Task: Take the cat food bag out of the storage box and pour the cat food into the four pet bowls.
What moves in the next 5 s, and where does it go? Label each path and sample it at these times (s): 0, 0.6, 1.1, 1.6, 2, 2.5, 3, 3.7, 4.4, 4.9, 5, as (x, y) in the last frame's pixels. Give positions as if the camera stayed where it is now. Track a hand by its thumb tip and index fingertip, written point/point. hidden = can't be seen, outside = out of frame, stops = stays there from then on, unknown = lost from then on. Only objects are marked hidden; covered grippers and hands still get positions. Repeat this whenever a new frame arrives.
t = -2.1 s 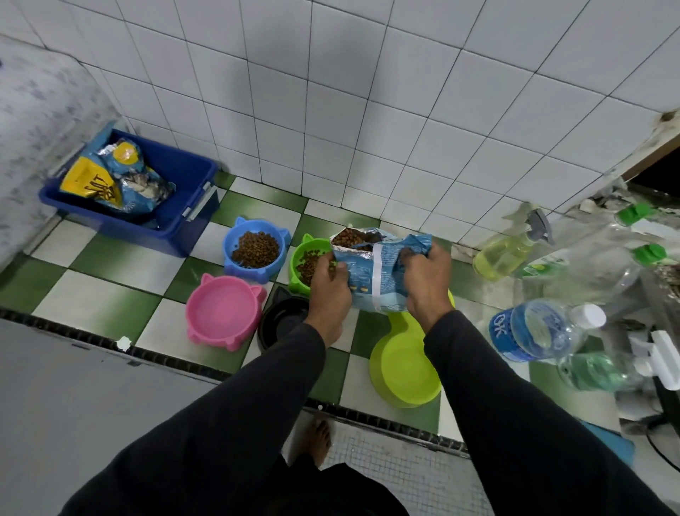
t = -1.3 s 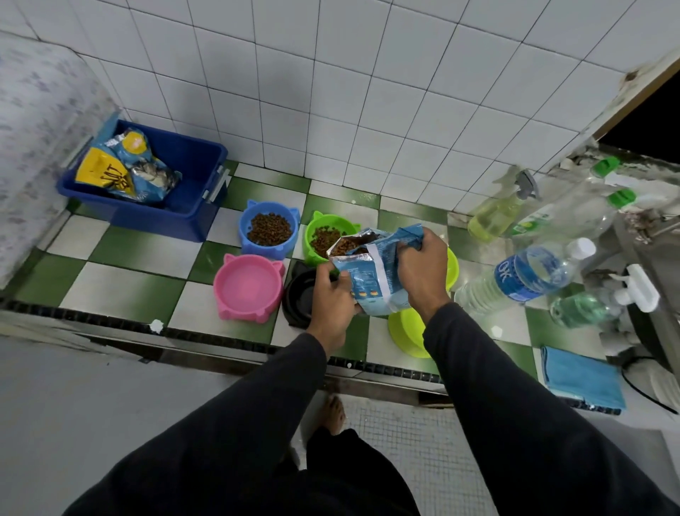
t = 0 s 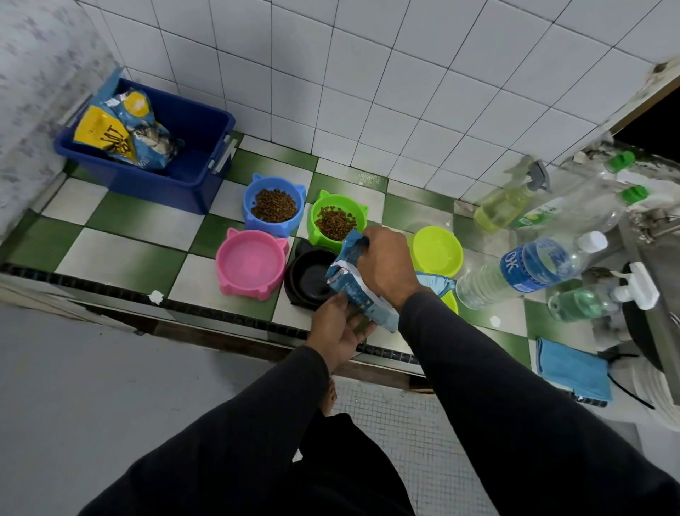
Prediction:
light blue cat food bag: (364, 285) (360, 281) (359, 281) (358, 281) (360, 280) (361, 280) (365, 283) (376, 282) (366, 240) (327, 228) (319, 226)
left hand: (350, 293)/(362, 290) (349, 293)/(362, 291) (349, 291)/(361, 290) (347, 291)/(358, 289) (350, 290)/(361, 289) (347, 286)/(360, 292) (348, 286)/(358, 290) (348, 285)/(356, 273) (340, 245)/(336, 233) (312, 247)/(307, 229) (306, 246)/(297, 227)
right hand: (367, 249)/(363, 248) (364, 246)/(359, 249) (361, 246)/(358, 246) (360, 247)/(355, 245) (361, 246)/(357, 245) (364, 242)/(361, 241) (371, 244)/(367, 243) (399, 257)/(391, 250) (391, 215)/(384, 207) (349, 196)/(334, 185) (339, 193)/(323, 187)

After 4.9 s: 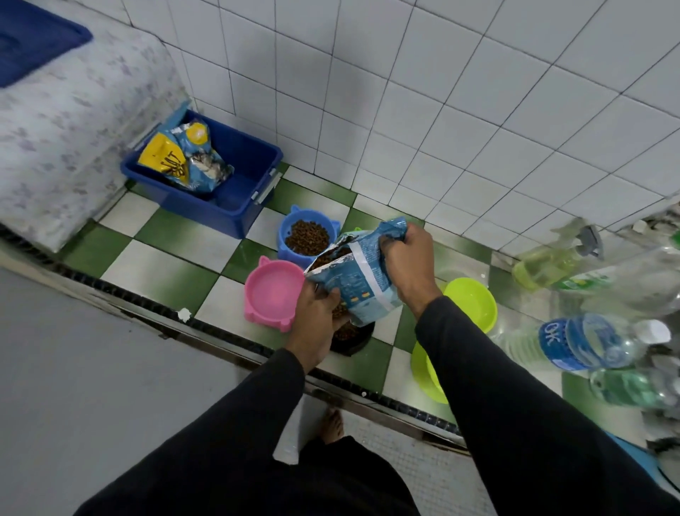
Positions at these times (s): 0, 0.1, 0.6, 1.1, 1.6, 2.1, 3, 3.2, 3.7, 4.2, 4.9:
light blue cat food bag: (357, 275) (349, 271) (316, 278) (304, 281) (302, 287) (303, 287) (307, 289) (307, 289) (307, 289) (311, 292) (328, 287)
left hand: (340, 290)/(337, 271) (333, 288)/(327, 267) (310, 293)/(311, 279) (300, 298)/(314, 293) (298, 300)/(315, 299) (298, 300)/(316, 299) (302, 302)/(318, 301) (302, 301)/(319, 300) (300, 302)/(319, 300) (300, 300)/(318, 301) (309, 291)/(312, 272)
right hand: (383, 246)/(369, 234) (373, 242)/(358, 235) (325, 240)/(317, 234) (299, 245)/(302, 239) (298, 245)/(302, 241) (299, 246)/(303, 243) (304, 247)/(309, 244) (305, 247)/(308, 245) (305, 245)/(307, 246) (315, 249)/(313, 249) (352, 257)/(344, 258)

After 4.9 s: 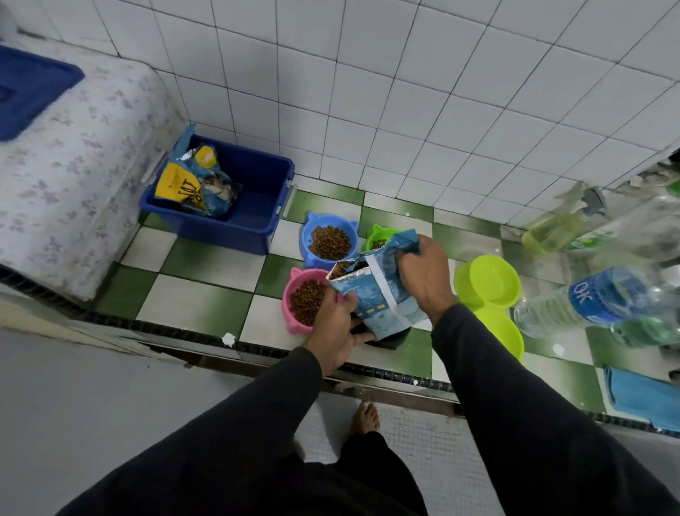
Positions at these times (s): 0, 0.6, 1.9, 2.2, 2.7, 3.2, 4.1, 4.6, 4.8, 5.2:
light blue cat food bag: (377, 287) (387, 274) (400, 232) (365, 218) (274, 189) (244, 175) (247, 199) (251, 194) (248, 194) (258, 188)
left hand: (357, 294)/(355, 275) (364, 270)/(365, 251) (369, 191)/(365, 198) (331, 174)/(322, 185) (256, 126)/(241, 134) (254, 115)/(250, 113) (248, 155)/(256, 149) (222, 162)/(227, 153) (199, 181)/(201, 172) (107, 140)/(107, 139)
right hand: (398, 255)/(391, 257) (418, 256)/(414, 246) (442, 206)/(447, 203) (412, 195)/(414, 190) (302, 181)/(295, 176) (238, 175)/(234, 157) (241, 196)/(243, 194) (250, 184)/(267, 159) (243, 181)/(256, 164) (181, 156)/(192, 140)

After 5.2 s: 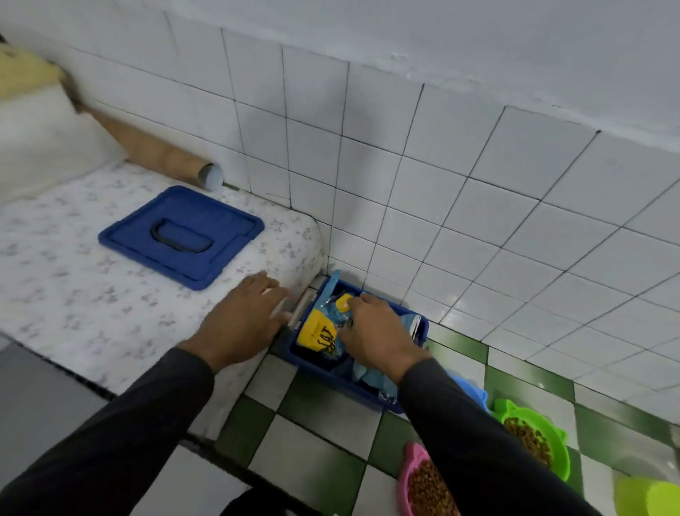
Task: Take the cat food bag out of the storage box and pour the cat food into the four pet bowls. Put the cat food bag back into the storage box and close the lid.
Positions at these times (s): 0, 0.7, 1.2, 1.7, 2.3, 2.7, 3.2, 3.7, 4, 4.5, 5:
blue storage box lid with handle: (182, 236) (182, 236) (200, 244) (215, 251) (315, 280) (364, 326) (357, 344) stops
left hand: (287, 314)/(280, 302) (140, 248)/(135, 223) (141, 222)/(138, 200) (160, 222)/(157, 200) (271, 238)/(265, 221) (312, 294)/(323, 266) (306, 310)/(316, 297) (309, 312)/(317, 290) (308, 315)/(316, 287) (309, 310)/(317, 285) (306, 309)/(313, 294)
right hand: (341, 328)/(349, 306) (192, 262)/(225, 241) (189, 242)/(228, 225) (206, 241)/(244, 226) (337, 270)/(352, 266) (400, 317)/(415, 313) (407, 364)/(416, 339) (409, 360)/(415, 337) (417, 360)/(426, 333) (415, 362)/(427, 355) (415, 362)/(416, 352)

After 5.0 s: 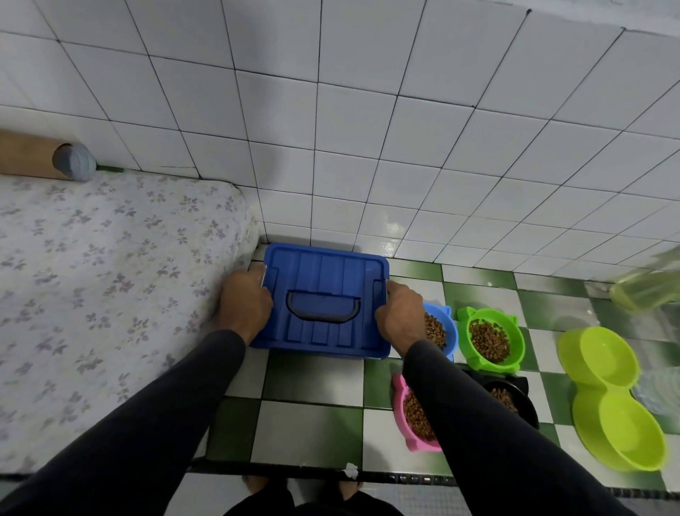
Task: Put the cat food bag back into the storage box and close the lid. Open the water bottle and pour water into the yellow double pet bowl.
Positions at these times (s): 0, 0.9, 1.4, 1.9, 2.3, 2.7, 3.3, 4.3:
blue storage box lid with handle: (322, 300) (322, 300) (314, 292) (295, 281) (295, 281) (295, 281) (295, 281) hidden
clear water bottle with blue label: (659, 390) (659, 390) (659, 390) (659, 390) (659, 390) (659, 390) (659, 390) outside
left hand: (258, 288)/(261, 270) (291, 294)/(271, 270) (302, 314)/(292, 288) (376, 317)/(374, 287) (482, 342)/(484, 309) (624, 401)/(619, 367) outside outside
right hand: (386, 306)/(383, 295) (365, 310)/(375, 297) (370, 325)/(377, 298) (463, 342)/(475, 320) (578, 405)/(594, 389) outside outside outside

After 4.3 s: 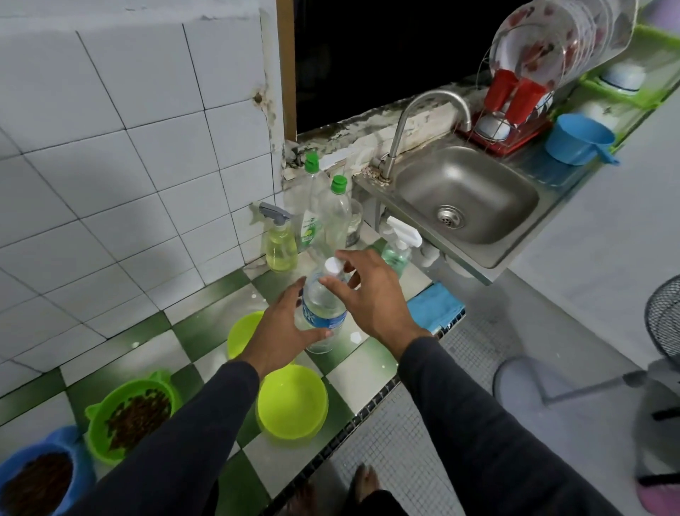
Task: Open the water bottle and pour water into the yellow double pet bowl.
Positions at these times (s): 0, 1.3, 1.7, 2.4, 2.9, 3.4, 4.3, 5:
white bottle cap: (334, 266) (331, 264) (333, 266) (332, 264) (333, 266) (333, 266) (362, 328) (349, 381)
right hand: (320, 278)/(337, 256) (323, 275)/(321, 249) (331, 275)/(322, 258) (320, 275)/(322, 248) (315, 274)/(330, 252) (327, 275)/(314, 254) (356, 325)/(366, 329) (351, 381)/(348, 372)

